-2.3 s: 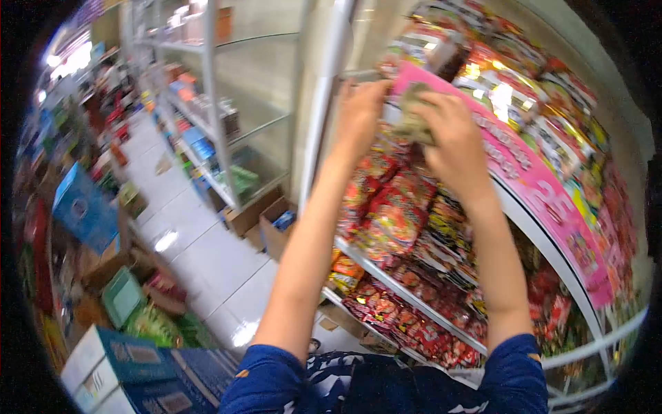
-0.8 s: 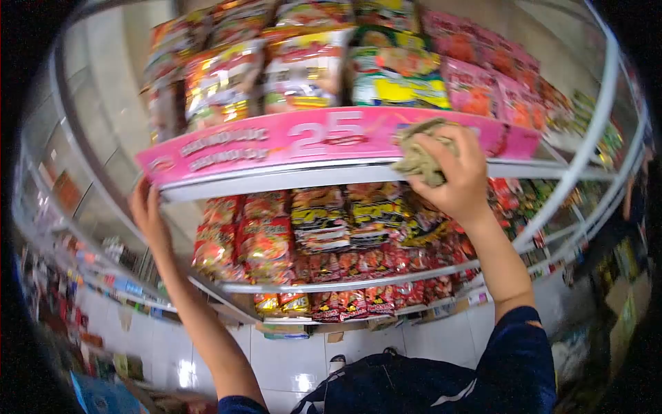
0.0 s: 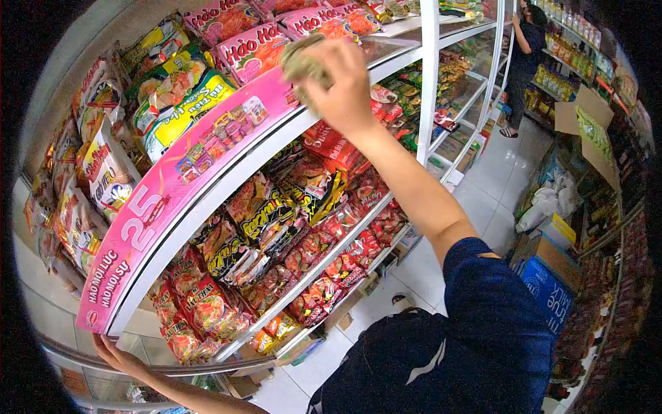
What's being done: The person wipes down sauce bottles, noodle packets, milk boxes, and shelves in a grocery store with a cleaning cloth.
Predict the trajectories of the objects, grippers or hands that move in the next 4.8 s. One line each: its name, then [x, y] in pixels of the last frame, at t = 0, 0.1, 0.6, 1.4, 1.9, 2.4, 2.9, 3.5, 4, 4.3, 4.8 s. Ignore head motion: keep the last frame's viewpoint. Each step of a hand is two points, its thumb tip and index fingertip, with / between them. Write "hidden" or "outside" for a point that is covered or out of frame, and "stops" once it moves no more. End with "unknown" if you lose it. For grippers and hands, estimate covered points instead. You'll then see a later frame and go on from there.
olive green cleaning cloth: [305, 64] [311, 57] [293, 92] [304, 68] [171, 149] [92, 272] [118, 256] [284, 77] [104, 292] [84, 319] [176, 131]
left hand: [101, 339]/[93, 332] [104, 338]/[93, 331] [102, 338]/[93, 332] [102, 335]/[96, 330] [244, 175]/[220, 130] [100, 271]/[77, 276] [120, 249]/[103, 252] [334, 74]/[329, 62] [107, 290]/[96, 292] [80, 315]/[75, 319] [238, 98]/[235, 84]
right hand: [303, 78]/[304, 59] [307, 73]/[314, 54] [302, 104]/[295, 90] [293, 78]/[304, 57] [225, 192]/[210, 143] [348, 55]/[349, 57] [347, 53]/[348, 64] [350, 60]/[347, 65] stops

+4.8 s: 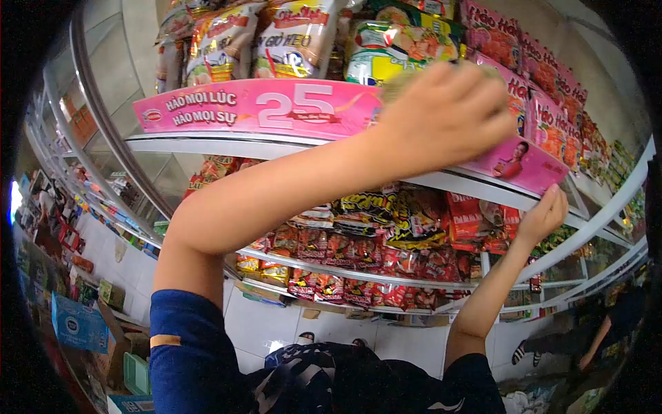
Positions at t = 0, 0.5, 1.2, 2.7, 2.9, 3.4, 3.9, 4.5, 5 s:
olive green cleaning cloth: [409, 85] [468, 115] [212, 218] [368, 259] [453, 263] [346, 268] [265, 329] [178, 318] [133, 334]
left hand: [481, 128]/[493, 118] [496, 187]/[505, 186] [214, 233]/[208, 218] [320, 265]/[318, 242] [320, 264]/[318, 242] [316, 279]/[311, 259] [256, 335]/[263, 327] [163, 326]/[163, 323] [132, 332]/[134, 334]
right hand: [553, 185]/[546, 187] [552, 186]/[547, 186] [552, 185]/[545, 189] [365, 264]/[374, 259] [449, 267]/[456, 266] [346, 274]/[353, 268] [258, 323]/[257, 319] [200, 316]/[198, 314] [142, 337]/[130, 331]

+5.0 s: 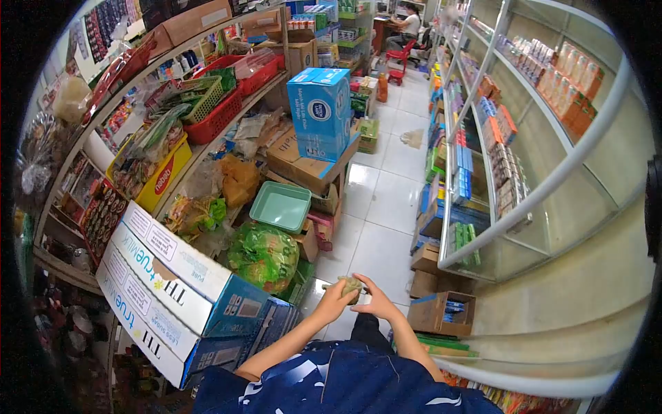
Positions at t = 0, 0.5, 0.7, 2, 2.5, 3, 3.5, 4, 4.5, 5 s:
olive green cleaning cloth: [352, 287] [386, 190] [394, 176] [328, 77] [331, 78] [332, 79] [330, 78] [333, 78] [329, 79] [323, 79]
left hand: [356, 291]/[352, 287] [375, 171]/[372, 174] [370, 165]/[369, 170] [343, 77]/[332, 71] [338, 83]/[330, 80] [332, 86]/[312, 86] stops
right hand: [353, 306]/[354, 276] [399, 209]/[395, 202] [415, 178]/[406, 172] [328, 78]/[323, 74] [329, 78]/[327, 76] [329, 78]/[326, 76] [327, 78]/[325, 76] [330, 77]/[328, 75] [328, 77]/[324, 75] [322, 79]/[320, 77]

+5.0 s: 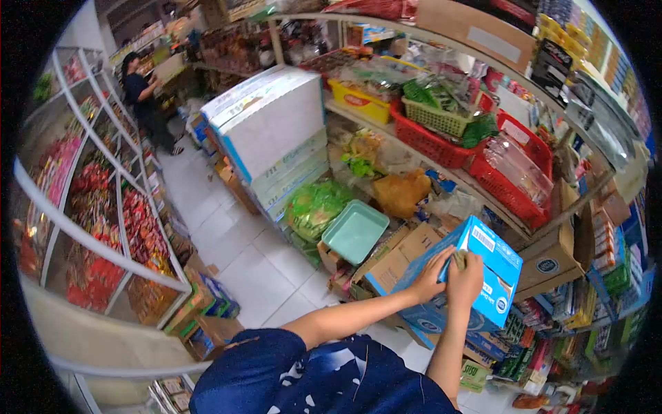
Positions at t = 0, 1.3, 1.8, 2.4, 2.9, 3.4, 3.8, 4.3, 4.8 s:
olive green cleaning cloth: [459, 262] [466, 269] [456, 257] hidden hidden [469, 254] [501, 299] [483, 283] [482, 273]
right hand: [456, 260]/[463, 257] [464, 268]/[471, 262] [453, 259]/[460, 255] [465, 269]/[469, 266] [468, 264]/[471, 262] [466, 260]/[473, 261] [500, 298]/[504, 302] [479, 287]/[484, 285] [474, 279]/[480, 275]

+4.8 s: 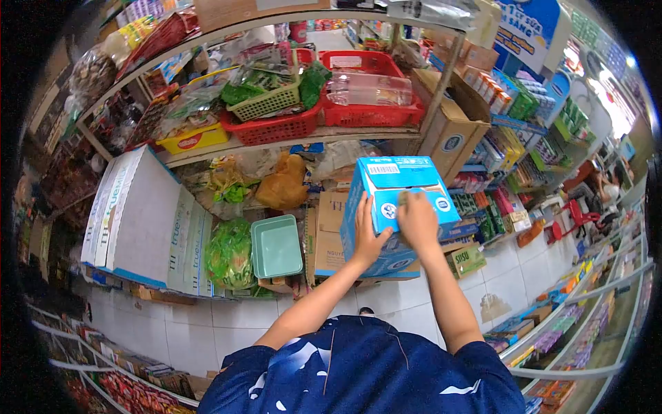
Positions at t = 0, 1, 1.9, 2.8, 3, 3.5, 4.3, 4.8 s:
olive green cleaning cloth: [407, 197] [426, 167] [384, 164] [337, 192] [335, 205] [359, 203] [360, 206] [356, 221]
left hand: [390, 227]/[370, 195] [393, 226]/[370, 196] [393, 230]/[366, 198] [392, 224]/[356, 201] [353, 216]/[338, 209] [360, 212]/[361, 204] [361, 212]/[348, 195] [356, 224]/[351, 214]
right hand: [403, 207]/[406, 200] [429, 169]/[430, 166] [389, 166]/[387, 155] [340, 186]/[341, 177] [336, 202]/[331, 199] [390, 209]/[387, 196] stops

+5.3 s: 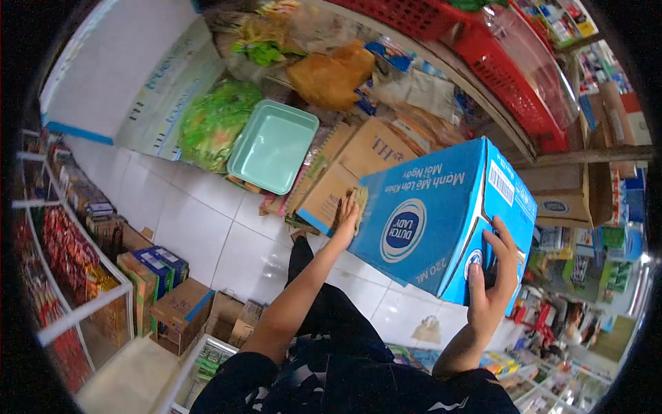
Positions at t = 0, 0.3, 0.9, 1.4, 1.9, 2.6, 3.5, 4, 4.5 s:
olive green cleaning cloth: [357, 205] [461, 170] [363, 194] [492, 269] [526, 312] [524, 299] [493, 298] [501, 308] [494, 261]
left hand: [364, 207]/[358, 190] [455, 202]/[460, 154] [364, 198]/[361, 186] [483, 295]/[499, 249] [512, 325]/[530, 310] [509, 301]/[527, 293] [476, 236]/[485, 186] [476, 229]/[477, 175] [479, 218]/[481, 172]

